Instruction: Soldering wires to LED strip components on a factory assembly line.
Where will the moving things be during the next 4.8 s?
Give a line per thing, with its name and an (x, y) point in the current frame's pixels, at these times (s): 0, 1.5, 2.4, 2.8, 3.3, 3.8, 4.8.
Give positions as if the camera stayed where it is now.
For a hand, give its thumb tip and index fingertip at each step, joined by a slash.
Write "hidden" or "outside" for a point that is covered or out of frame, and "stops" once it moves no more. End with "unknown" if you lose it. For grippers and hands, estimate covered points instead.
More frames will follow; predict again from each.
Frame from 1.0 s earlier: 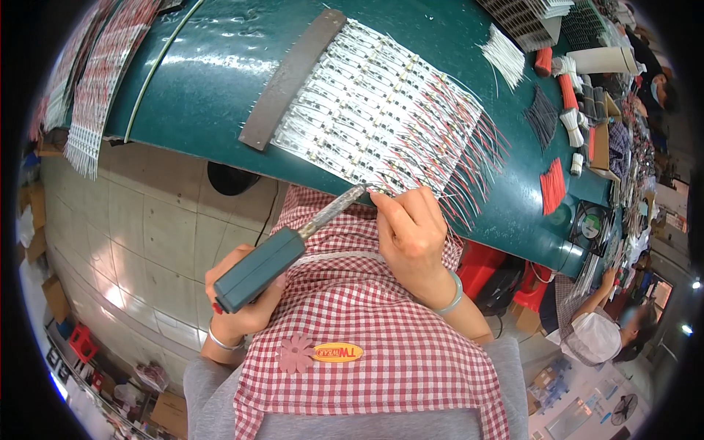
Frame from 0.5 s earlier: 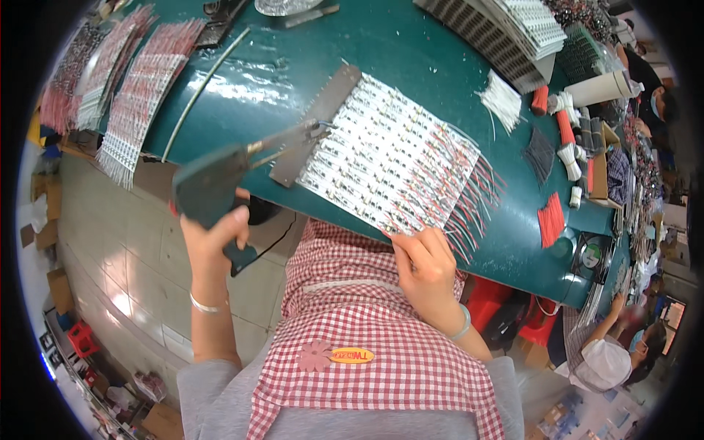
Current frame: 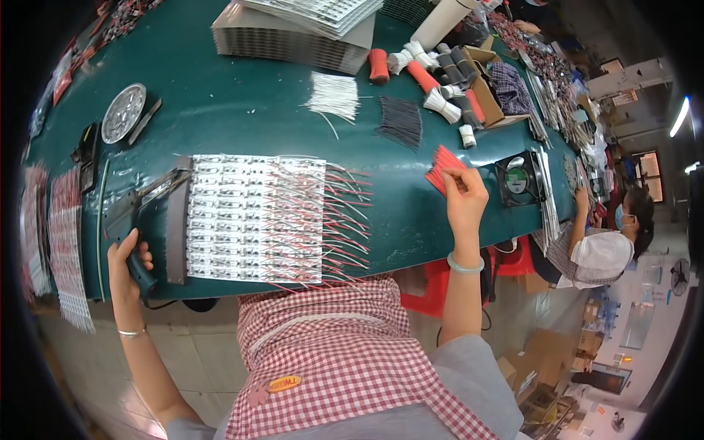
long thin white rod: (100, 225) (232, 323) (225, 282) (230, 276) (228, 254) (228, 228) (239, 226)
left hand: (133, 229)/(138, 235) (239, 370)/(238, 363) (230, 328)/(236, 326) (224, 307)/(234, 304) (234, 329)/(245, 327) (234, 301)/(242, 305) (250, 293)/(237, 264)
right hand: (444, 175)/(444, 172) (267, 248)/(253, 194) unknown

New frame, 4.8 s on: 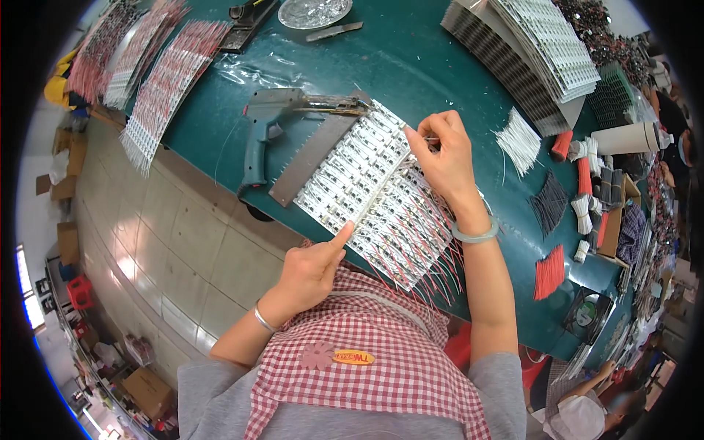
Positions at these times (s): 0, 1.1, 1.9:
long thin white rod: (377, 191) (388, 191) (273, 128)
left hand: (341, 253)/(353, 223) (327, 265)/(359, 215) (254, 226)/(253, 174)
right hand: (410, 132)/(421, 138) (396, 165)/(419, 148) (482, 140)/(490, 130)

